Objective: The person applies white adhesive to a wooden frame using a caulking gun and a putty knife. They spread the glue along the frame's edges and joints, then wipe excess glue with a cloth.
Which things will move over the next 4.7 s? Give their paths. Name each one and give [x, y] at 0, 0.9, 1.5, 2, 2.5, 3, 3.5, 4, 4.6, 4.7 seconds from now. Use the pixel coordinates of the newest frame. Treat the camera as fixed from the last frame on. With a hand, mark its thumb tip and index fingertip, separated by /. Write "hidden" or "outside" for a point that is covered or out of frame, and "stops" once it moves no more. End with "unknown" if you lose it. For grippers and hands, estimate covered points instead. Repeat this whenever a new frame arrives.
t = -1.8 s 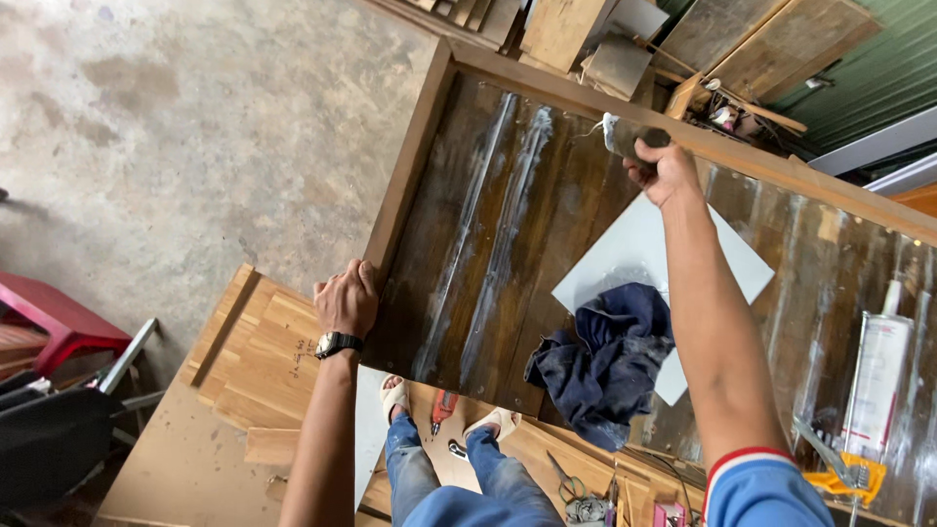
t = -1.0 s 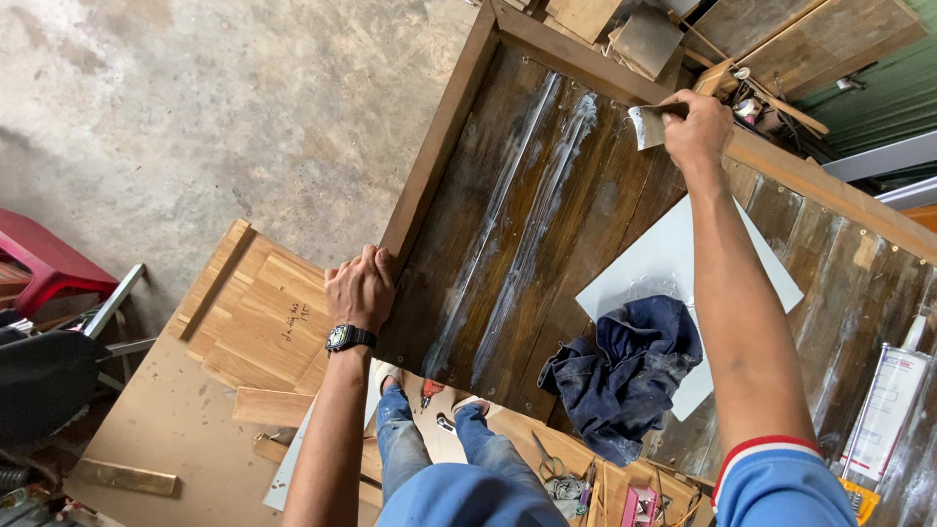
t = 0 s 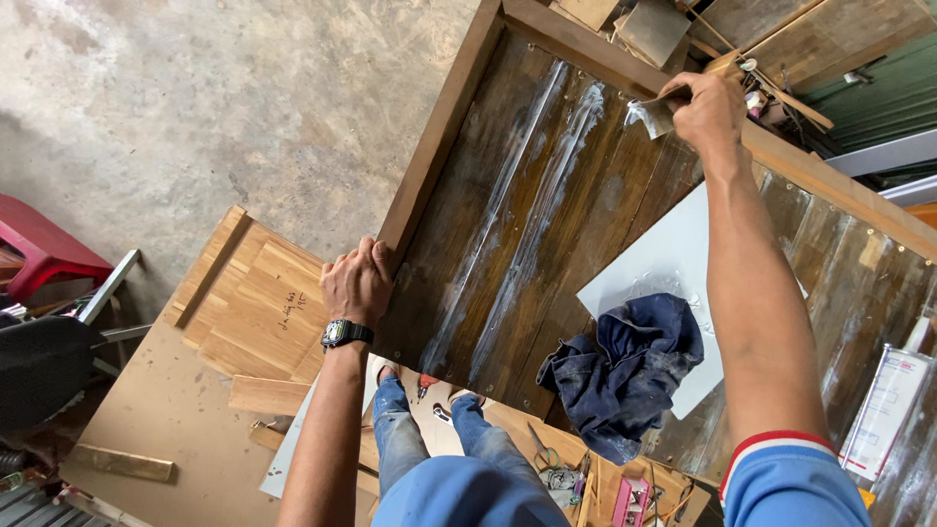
metal putty knife: [659, 113] [662, 129] [659, 143] [656, 117] [648, 142] [628, 185] [635, 170] [648, 164] [618, 206] [627, 200]
right hand: [677, 106]/[662, 89] [675, 122]/[673, 109] [679, 140]/[673, 117] [670, 116]/[654, 97] [665, 132]/[644, 124] [643, 178]/[623, 172] [648, 161]/[636, 152] [654, 163]/[653, 152] [631, 200]/[614, 196] [644, 196]/[633, 186]

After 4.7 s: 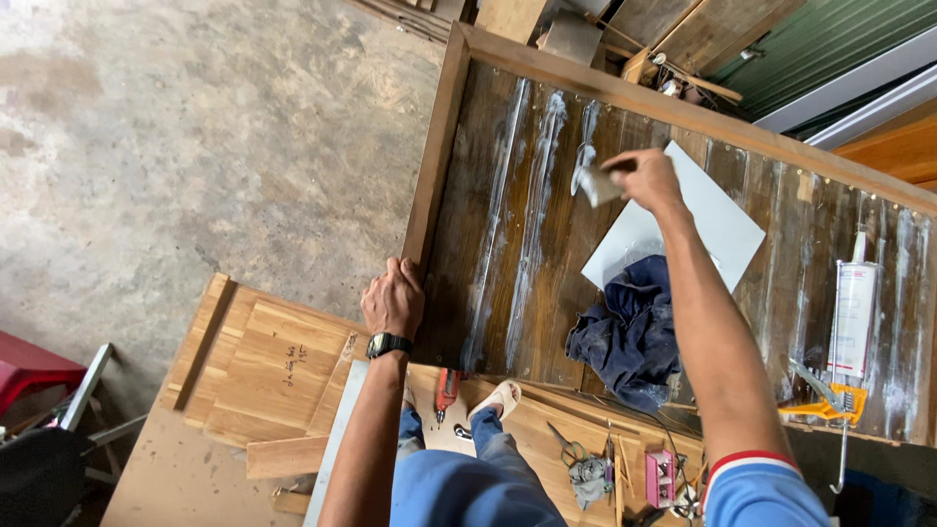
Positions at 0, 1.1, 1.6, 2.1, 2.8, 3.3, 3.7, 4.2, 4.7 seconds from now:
metal putty knife: [602, 183] [599, 172] [617, 142] [609, 115] [607, 150] [598, 186] [601, 192] [587, 227] [591, 179]
right hand: [616, 177]/[604, 170] [612, 163]/[594, 161] [631, 138]/[615, 129] [620, 104]/[612, 95] [634, 145]/[602, 138] [619, 181]/[592, 173] [611, 192]/[599, 184] [594, 224]/[580, 217] [607, 172]/[586, 164]

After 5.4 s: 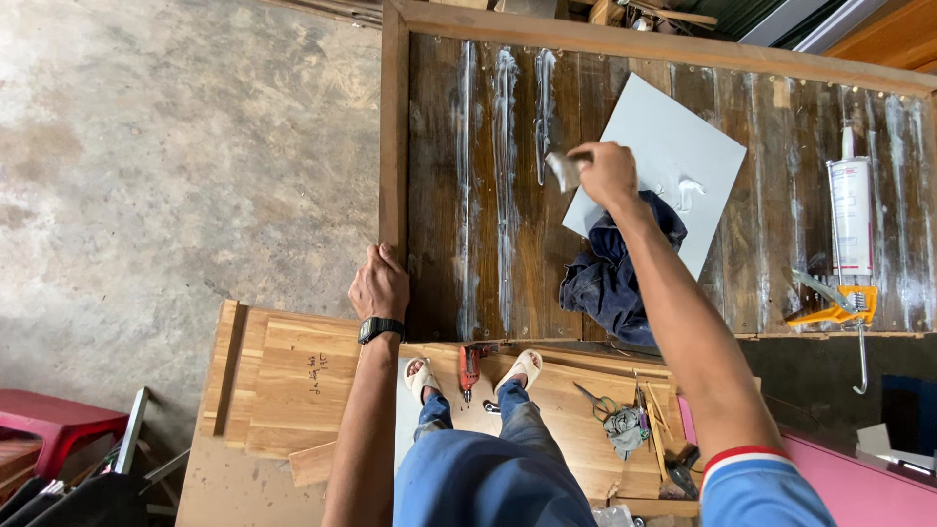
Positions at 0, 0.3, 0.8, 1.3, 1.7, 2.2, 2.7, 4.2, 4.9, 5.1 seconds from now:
metal putty knife: [567, 168] [553, 163] [565, 145] [556, 158] [544, 162] [561, 126] [548, 155] [559, 188] [567, 167] [555, 165]
right hand: [585, 167]/[567, 158] [557, 165]/[547, 165] [572, 144]/[558, 136] [560, 156]/[552, 153] [548, 167]/[542, 164] [568, 133]/[557, 131] [557, 154]/[544, 152] [568, 197]/[563, 190] [579, 169]/[563, 159] [555, 158]/[552, 156]

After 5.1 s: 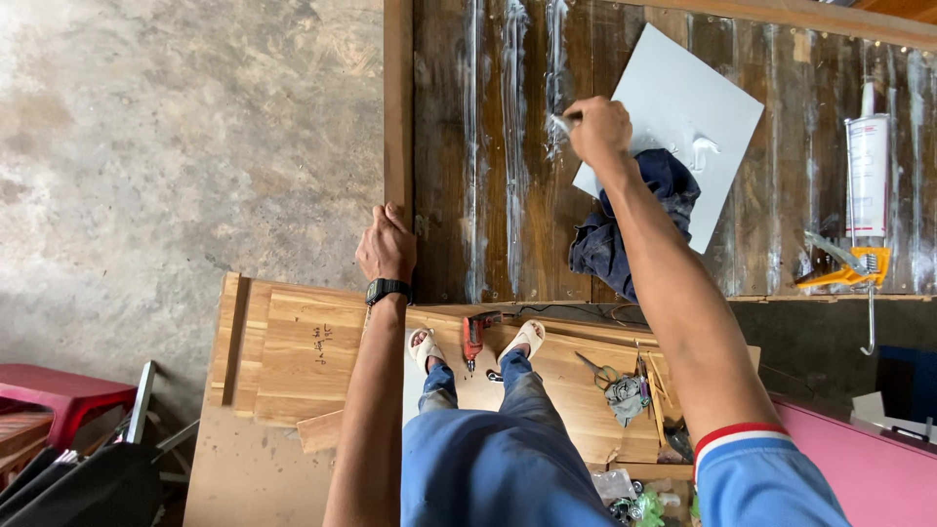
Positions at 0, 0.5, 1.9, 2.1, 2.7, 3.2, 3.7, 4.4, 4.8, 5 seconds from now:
metal putty knife: [564, 124] [579, 125] [774, 285] [779, 323] [740, 349] [712, 368] [701, 350] [756, 355] [790, 288] [762, 192]
dark blue cloth: [618, 234] [618, 234] [618, 234] [625, 232] [497, 1] [511, 93] [532, 339] [590, 247] [599, 258] [595, 261]
left hand: [390, 207]/[392, 221] [389, 208]/[393, 222] [661, 309]/[664, 246] [654, 292]/[646, 251] [561, 9]/outside [577, 126]/[561, 108] [564, 354]/[558, 349] [631, 237]/[598, 172] [637, 271]/[619, 217] [632, 275]/[629, 220]
right hand: [563, 116]/[561, 115] [592, 120]/[575, 109] [785, 290]/[796, 291] [788, 331]/[794, 324] unknown

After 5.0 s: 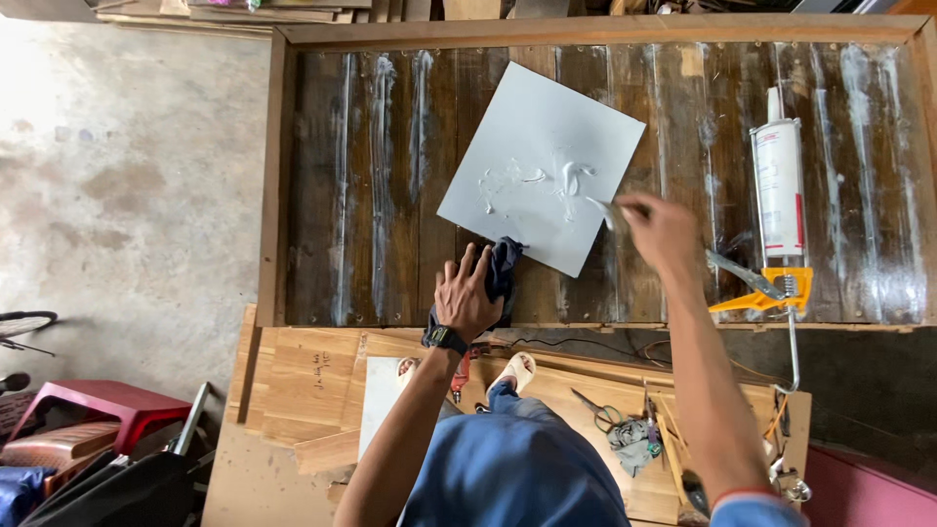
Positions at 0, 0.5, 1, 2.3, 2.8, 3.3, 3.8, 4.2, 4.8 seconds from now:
metal putty knife: [612, 212] [580, 173] [584, 185] [447, 216] [430, 221] [433, 229] [425, 244] [430, 244] [435, 258]
dark blue cloth: [489, 287] [494, 286] [490, 285] [274, 295] [292, 299] [296, 298] stops
left hand: [498, 300]/[488, 246] [502, 293]/[497, 244] [503, 290]/[494, 241] [244, 267]/[245, 264] [292, 252]/[267, 240] stops
right hand: [623, 213]/[619, 207] [602, 174]/[575, 178] [600, 190]/[580, 191] [453, 213]/[451, 206] [435, 225]/[429, 216] [441, 229]/[435, 222] [426, 251]/[424, 240] [433, 247]/[428, 238] [441, 268]/[437, 258]

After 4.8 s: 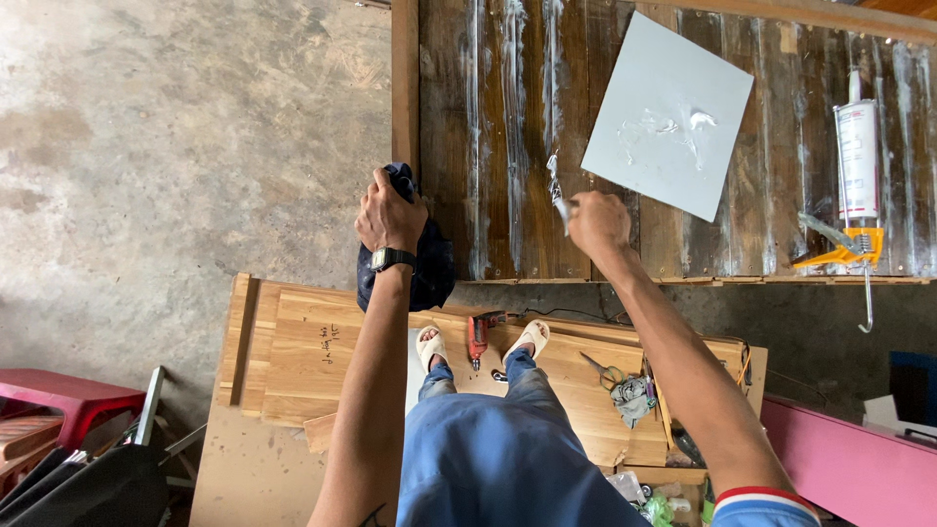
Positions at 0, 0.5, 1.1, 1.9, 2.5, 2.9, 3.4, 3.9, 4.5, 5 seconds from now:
metal putty knife: [567, 212] hidden hidden [558, 239] [558, 203] [558, 178] [559, 146] [557, 169] [558, 208] [557, 245]
right hand: [575, 222]/[566, 212] [564, 224]/[562, 225] [554, 212]/[559, 219] [564, 250]/[568, 263] [564, 269]/[566, 282] [564, 271]/[564, 276] [578, 145]/[562, 146] [577, 168]/[559, 172] [580, 216]/[562, 215] [581, 252]/[564, 247]

